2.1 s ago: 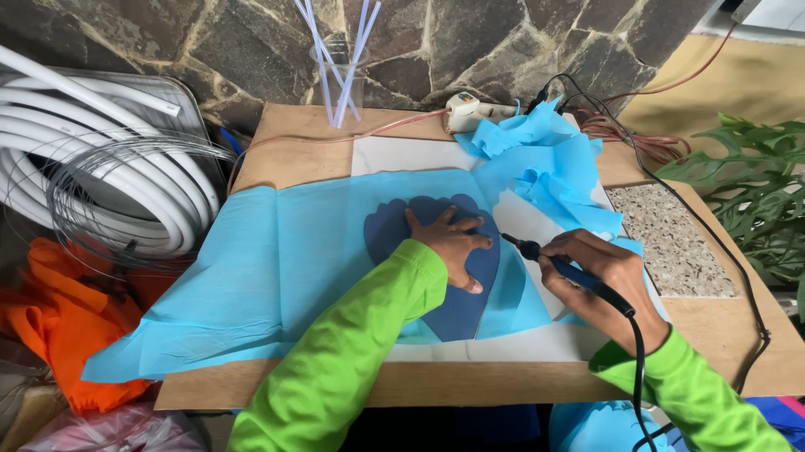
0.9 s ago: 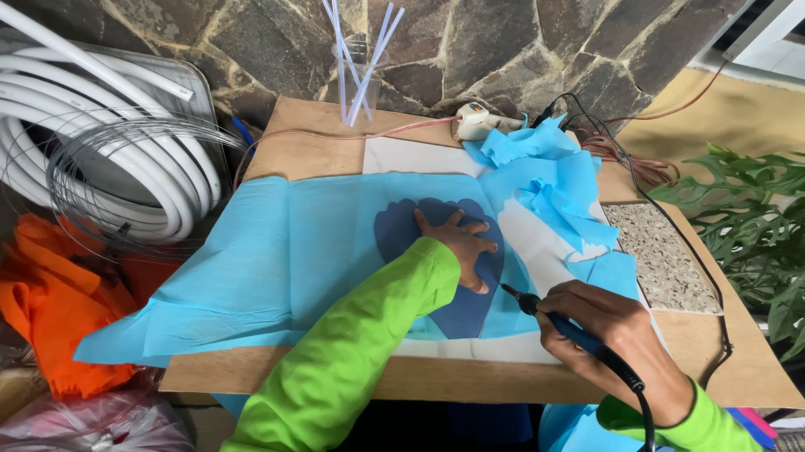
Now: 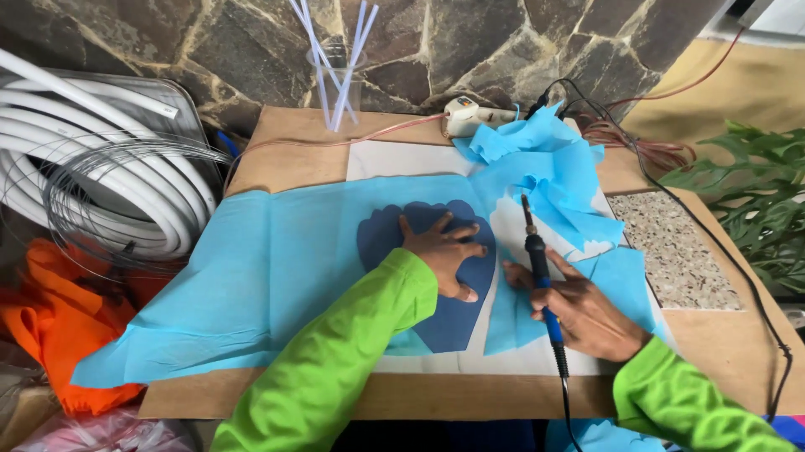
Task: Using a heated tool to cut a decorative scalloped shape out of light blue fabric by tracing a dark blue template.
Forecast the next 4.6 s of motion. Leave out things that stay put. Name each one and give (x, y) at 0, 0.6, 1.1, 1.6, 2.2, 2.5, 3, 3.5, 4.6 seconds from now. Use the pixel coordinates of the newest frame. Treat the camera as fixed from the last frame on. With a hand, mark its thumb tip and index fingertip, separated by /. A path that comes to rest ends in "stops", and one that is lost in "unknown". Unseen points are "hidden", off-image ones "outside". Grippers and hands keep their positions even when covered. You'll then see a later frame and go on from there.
blue and black soldering iron: (542, 276) (603, 247) (596, 194) (582, 194) (580, 197) (583, 204) (580, 225) (581, 245) (558, 215)
light blue fabric offcut: (528, 308) (580, 268) (579, 251) stops
right hand: (522, 311)/(531, 306) (585, 277)/(590, 270) (588, 188)/(565, 183) (553, 196)/(556, 193) (554, 199)/(562, 195) (554, 204)/(565, 198) (550, 226)/(558, 219) (550, 249)/(555, 240) (528, 214)/(537, 203)

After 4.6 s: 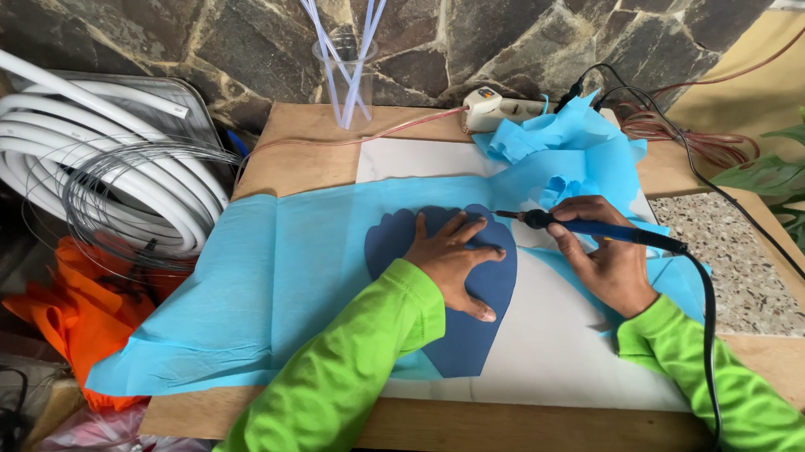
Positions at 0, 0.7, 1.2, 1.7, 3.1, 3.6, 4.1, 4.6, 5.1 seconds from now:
blue and black soldering iron: (585, 227) (592, 229) (611, 234) (616, 261) (579, 213) (585, 225) (599, 225) (613, 236) (551, 212)
right hand: (550, 226)/(561, 213) (553, 228)/(560, 220) (576, 236)/(578, 228) (578, 263)/(580, 257) (543, 210)/(545, 204) (545, 222)/(550, 216) (562, 225)/(564, 219) (577, 242)/(576, 238) (545, 233)/(530, 221)

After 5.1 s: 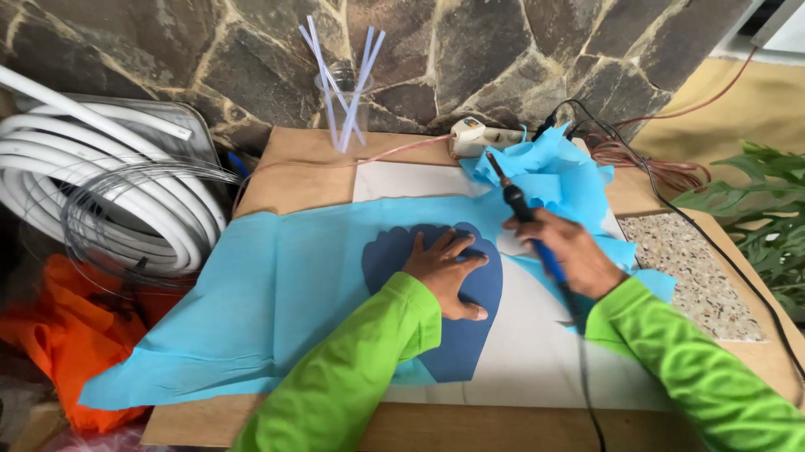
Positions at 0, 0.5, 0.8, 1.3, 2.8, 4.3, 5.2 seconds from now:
blue and black soldering iron: (531, 226) (507, 214) (544, 210) (539, 181) (538, 172) (519, 185) (509, 187)
right hand: (526, 244)/(513, 233) (493, 231)/(491, 214) (534, 226)/(518, 201) (535, 172)/(523, 179) (531, 164)/(521, 174) (497, 186)/(495, 185) (485, 188)/(483, 185)

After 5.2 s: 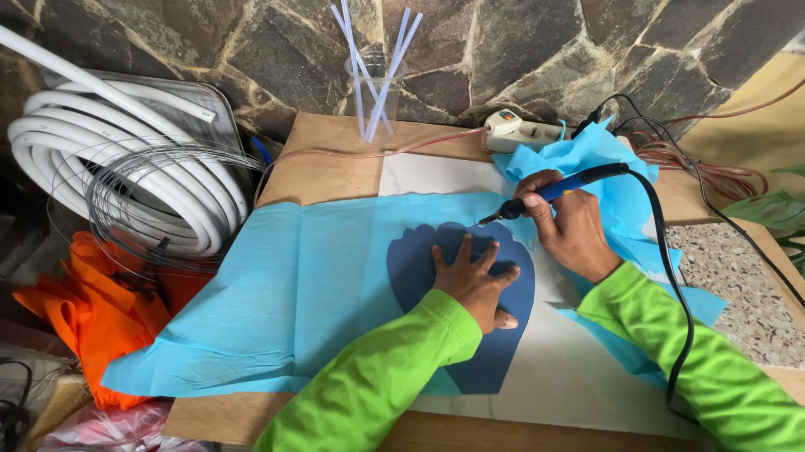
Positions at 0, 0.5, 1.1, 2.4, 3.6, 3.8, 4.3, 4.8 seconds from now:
blue and black soldering iron: (552, 191) (544, 192) (553, 192) (528, 192) (515, 189) (521, 188) (534, 190) (536, 195)
right hand: (527, 191)/(523, 187) (522, 192)/(517, 190) (530, 191)/(526, 187) (503, 192)/(501, 190) (494, 187)/(489, 185) (500, 185)/(495, 184) (514, 191)/(511, 189) (514, 196)/(511, 195)

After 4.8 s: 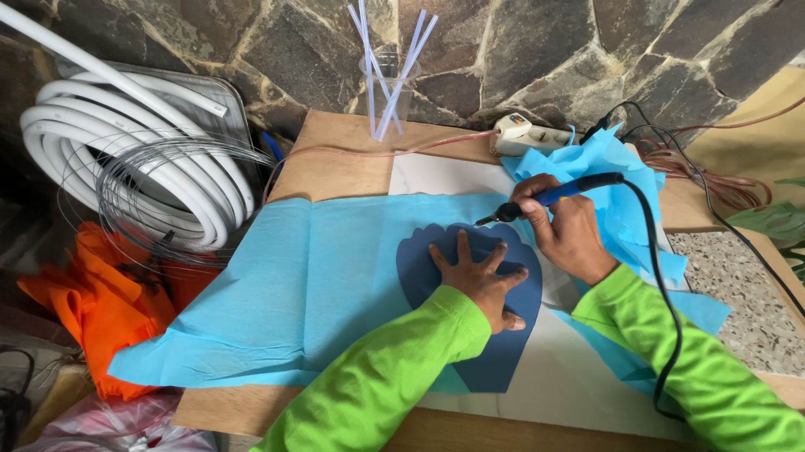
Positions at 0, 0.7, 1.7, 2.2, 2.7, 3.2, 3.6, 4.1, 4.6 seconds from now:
blue and black soldering iron: (548, 197) (518, 189) (516, 186) (532, 182) (518, 191) (513, 193) stops
right hand: (527, 197)/(523, 196) (494, 191)/(493, 188) (493, 186)/(490, 185) (513, 180)/(507, 180) (489, 193)/(486, 190) (490, 191)/(487, 192) (488, 193)/(483, 195) (491, 202)/(489, 201) (484, 202)/(483, 199)

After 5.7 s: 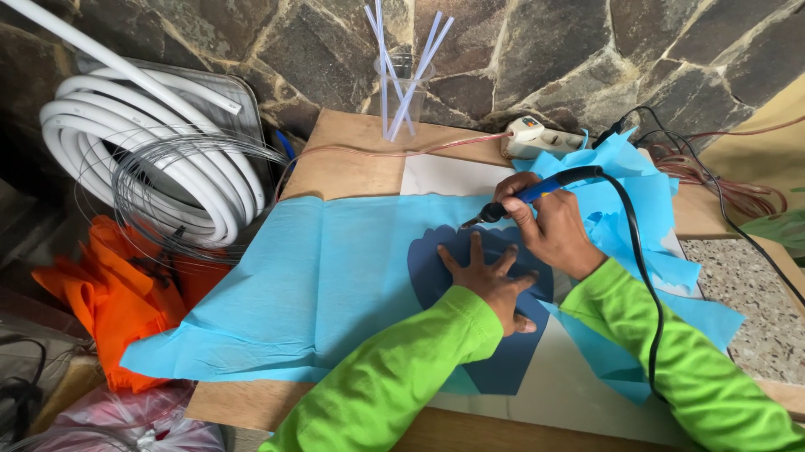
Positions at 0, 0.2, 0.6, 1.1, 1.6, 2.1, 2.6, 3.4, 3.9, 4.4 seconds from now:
blue and black soldering iron: (528, 195) (542, 192) (784, 264) (675, 316) (600, 215) (530, 179) (519, 182) (526, 174) (533, 174) (522, 185)
left hand: (532, 325)/(532, 281) (533, 326)/(534, 280) (537, 330)/(538, 277) (536, 331)/(506, 270) (502, 321)/(484, 264) stops
right hand: (503, 197)/(499, 195) (515, 192)/(515, 189) (754, 246)/(727, 244) (649, 319)/(627, 301) (587, 209)/(558, 199) (522, 170)/(499, 184) (507, 175)/(487, 189) (514, 169)/(497, 183) (521, 170)/(505, 184) (506, 182)/(491, 191)

